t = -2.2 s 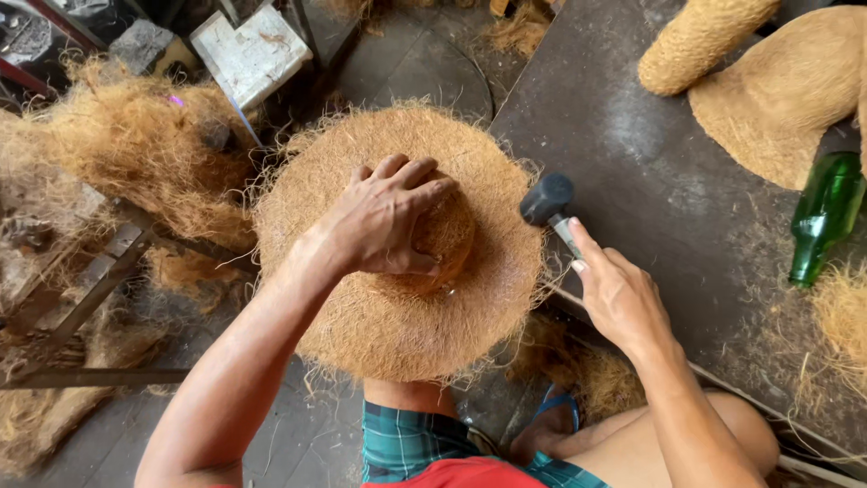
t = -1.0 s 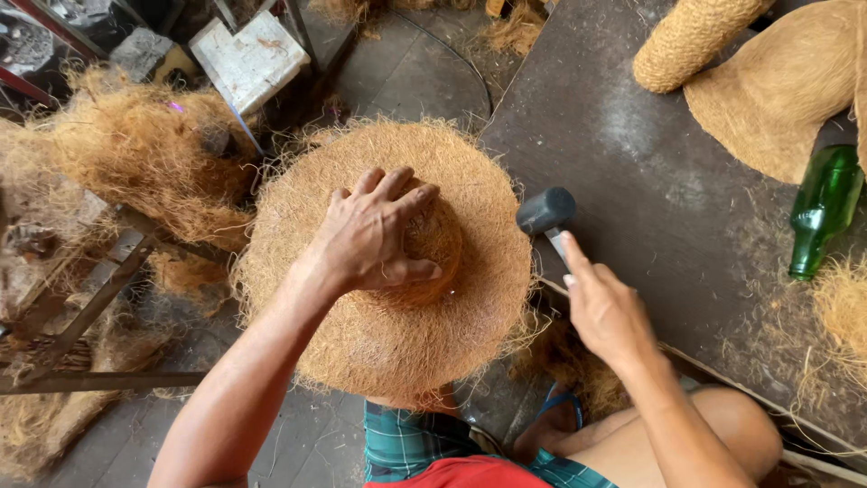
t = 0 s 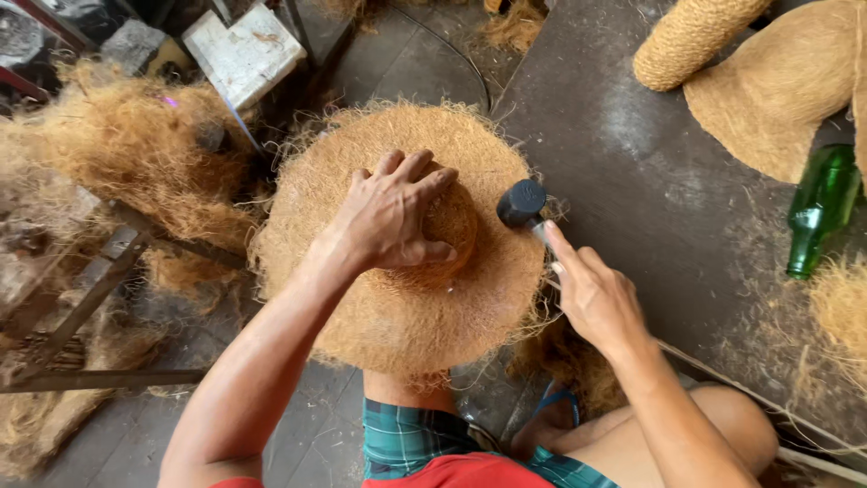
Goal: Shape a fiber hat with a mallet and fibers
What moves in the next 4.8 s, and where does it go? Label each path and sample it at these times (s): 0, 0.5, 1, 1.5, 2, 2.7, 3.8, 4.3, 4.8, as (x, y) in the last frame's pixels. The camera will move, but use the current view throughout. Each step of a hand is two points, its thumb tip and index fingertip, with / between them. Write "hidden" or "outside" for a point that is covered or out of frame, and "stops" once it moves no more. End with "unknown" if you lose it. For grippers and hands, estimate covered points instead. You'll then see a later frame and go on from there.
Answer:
wide-brimmed frayed fiber hat: (402, 237) (412, 227) (413, 228) (415, 235) (415, 236) (414, 246) (414, 262) (432, 263) (404, 291)
rubber mallet with teal handle: (547, 239) (594, 253) (570, 241) (595, 207) (589, 216) (598, 249) (559, 185) (567, 227) (608, 210)
left hand: (449, 255)/(451, 173) (457, 244)/(455, 163) (454, 246)/(458, 165) (450, 266)/(464, 178) (443, 273)/(468, 188) (458, 260)/(445, 174) (452, 281)/(460, 189) (468, 287)/(455, 187) (443, 308)/(435, 216)
right hand: (562, 269)/(548, 229) (607, 283)/(607, 234) (588, 270)/(576, 226) (598, 238)/(606, 191) (594, 253)/(590, 206) (609, 275)/(605, 226) (575, 218)/(569, 172) (583, 264)/(577, 215) (609, 230)/(620, 176)

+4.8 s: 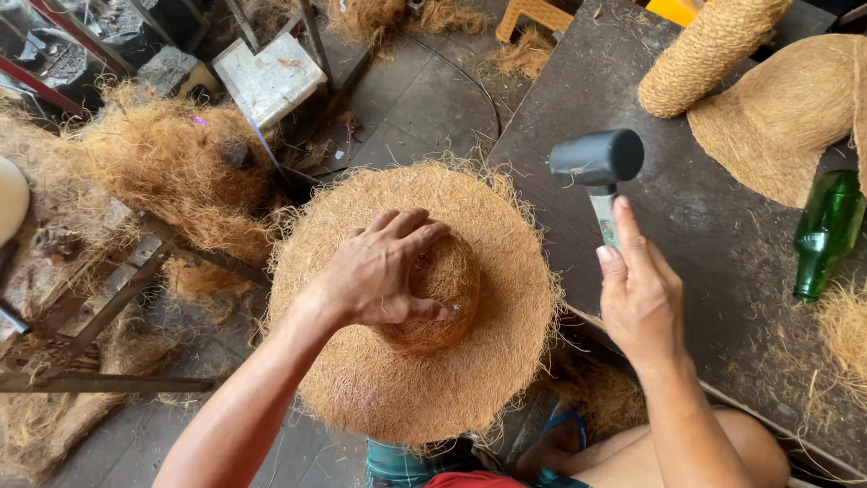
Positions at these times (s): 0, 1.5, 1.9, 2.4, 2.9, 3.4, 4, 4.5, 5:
wide-brimmed frayed fiber hat: (413, 298) (609, 230) (617, 237) (612, 242) (521, 228) (525, 210) (561, 205) (572, 208) (584, 210)
rubber mallet with teal handle: (610, 225) hidden hidden hidden (707, 256) (750, 257) (765, 276) stops
left hand: (450, 315)/(444, 229) (642, 355)/(679, 216) (512, 220)/(483, 176) (483, 216)/(481, 198) (417, 218)/(411, 204) (422, 223)/(406, 212) (522, 266)/(510, 238) (563, 308)/(553, 261) (599, 318)/(602, 279)
right hand: (612, 245)/(621, 193) (739, 294)/(749, 273) (748, 306)/(768, 287) (759, 304)/(782, 288) (713, 281)/(709, 256) (742, 309)/(739, 267) (639, 299)/(643, 276) (659, 288)/(675, 257) (673, 315)/(680, 285)

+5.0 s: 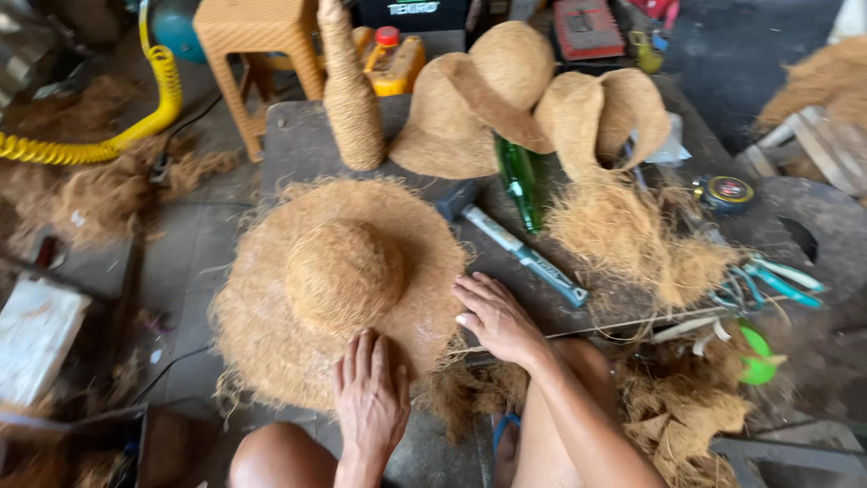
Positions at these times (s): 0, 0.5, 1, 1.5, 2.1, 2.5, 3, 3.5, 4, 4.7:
small tuft of coconut fiber: hidden hidden (621, 241) (619, 249) (653, 230) (739, 233) (658, 204) (414, 276) (384, 338) (363, 319)
left hand: (401, 368)/(382, 336) (549, 320)/(547, 280) (608, 257)/(619, 207) (595, 264)/(613, 238) (583, 226)/(577, 222) (566, 231)/(572, 209) (636, 242)/(599, 180) (407, 290)/(398, 278) (367, 339)/(351, 318) (347, 334)/(320, 310)
right hand: (460, 317)/(453, 290) (609, 254)/(613, 221) (621, 249)/(623, 245) (632, 253)/(625, 242) (678, 235)/(669, 226) (785, 225)/(797, 217) (708, 182)/(716, 169) (430, 272)/(423, 251) (393, 331)/(390, 330) (386, 315)/(389, 316)

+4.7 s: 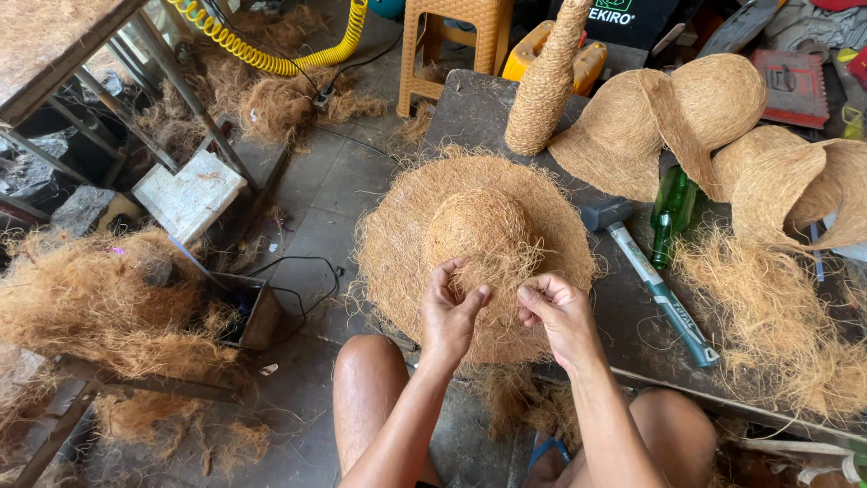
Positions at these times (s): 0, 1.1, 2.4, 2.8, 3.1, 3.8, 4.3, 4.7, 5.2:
small tuft of coconut fiber: (500, 282) (484, 262) (506, 265) (505, 262) (504, 259) (494, 267) (490, 276) (486, 268) (486, 269)
left hand: (486, 289)/(468, 259) (461, 281)/(443, 249) (494, 287)/(531, 267) (496, 281)/(529, 264) (502, 288)/(534, 261) (478, 277)/(445, 257) (470, 289)/(460, 283) (482, 289)/(460, 274) (472, 297)/(452, 273)
right hand: (520, 288)/(520, 290) (512, 271)/(517, 262) (465, 336)/(470, 306) (504, 353)/(501, 338) (651, 353)/(647, 338) (529, 275)/(539, 262) (525, 286)/(526, 282) (513, 287)/(521, 276) (517, 286)/(528, 272)

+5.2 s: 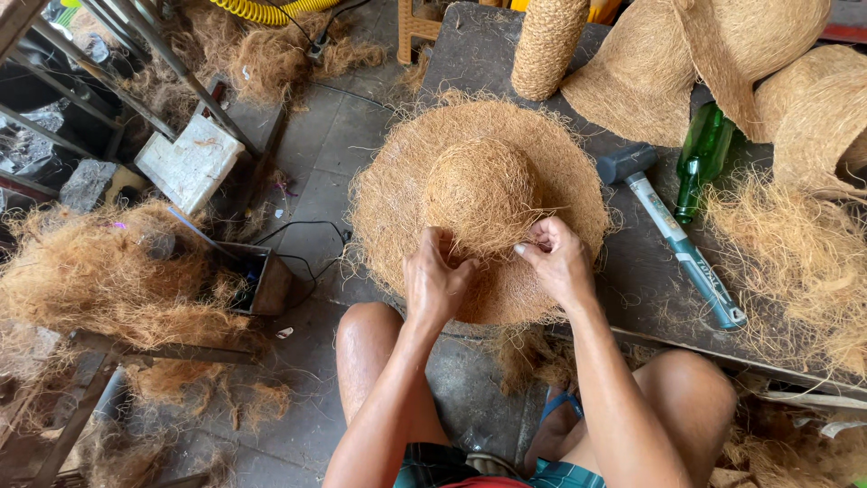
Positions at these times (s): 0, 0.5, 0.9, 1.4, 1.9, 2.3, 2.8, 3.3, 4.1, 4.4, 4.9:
small tuft of coconut fiber: hidden hidden hidden (824, 277) outside outside outside (836, 229) (540, 248) (542, 246) (544, 257)
left hand: (472, 263)/(450, 239) (484, 243)/(495, 235) (601, 296)/(597, 286) (793, 305)/(849, 237) (773, 284)/(807, 242) outside/(840, 312) (794, 290)/(774, 278) (792, 283)/(802, 230) (515, 260)/(512, 258) (513, 261)/(509, 245) (512, 265)/(496, 241)
right hand: (522, 249)/(534, 234) (527, 245)/(526, 230) (850, 312)/outside (819, 301)/(814, 271) outside outside outside outside (550, 263)/(553, 251) (559, 264)/(565, 247) (566, 268)/(576, 246)

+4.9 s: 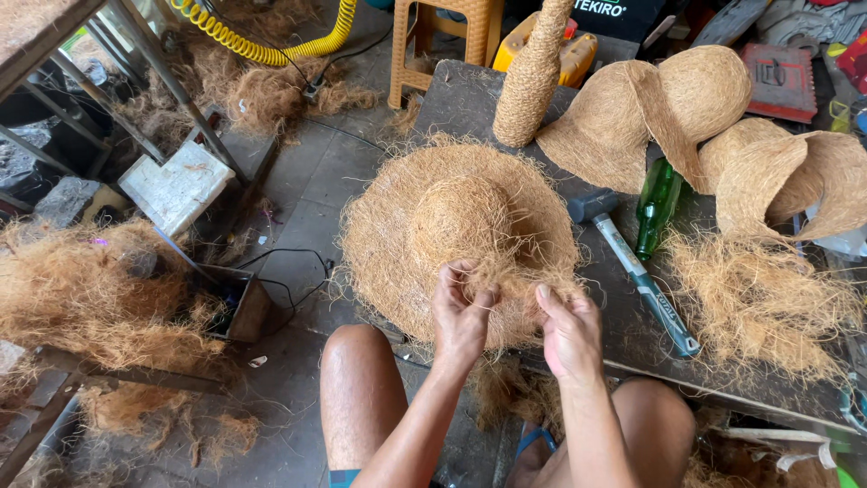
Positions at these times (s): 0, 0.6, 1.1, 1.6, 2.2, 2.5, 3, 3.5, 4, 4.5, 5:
small tuft of coconut fiber: (519, 282) (538, 286) (559, 283) (568, 291) (574, 281) (572, 291) (574, 287) (575, 284) (590, 296) stops
left hand: (489, 287)/(476, 265) (516, 294)/(516, 288) (541, 291)/(540, 303) (549, 292)/(542, 276) (553, 295)/(542, 263) (541, 296)/(532, 257) (547, 294)/(537, 256) (563, 283)/(551, 256) (557, 267)/(546, 249) (581, 297)/(574, 260) (568, 317)/(568, 274)
right hand: (539, 293)/(548, 274) (544, 307)/(546, 293) (574, 306)/(579, 286) (577, 308)/(580, 297) (582, 295)/(578, 281) (592, 295)/(593, 285) (581, 302)/(585, 286) (581, 300)/(580, 289) (618, 303)/(617, 294) (591, 308)/(592, 298) (604, 292)/(602, 284)

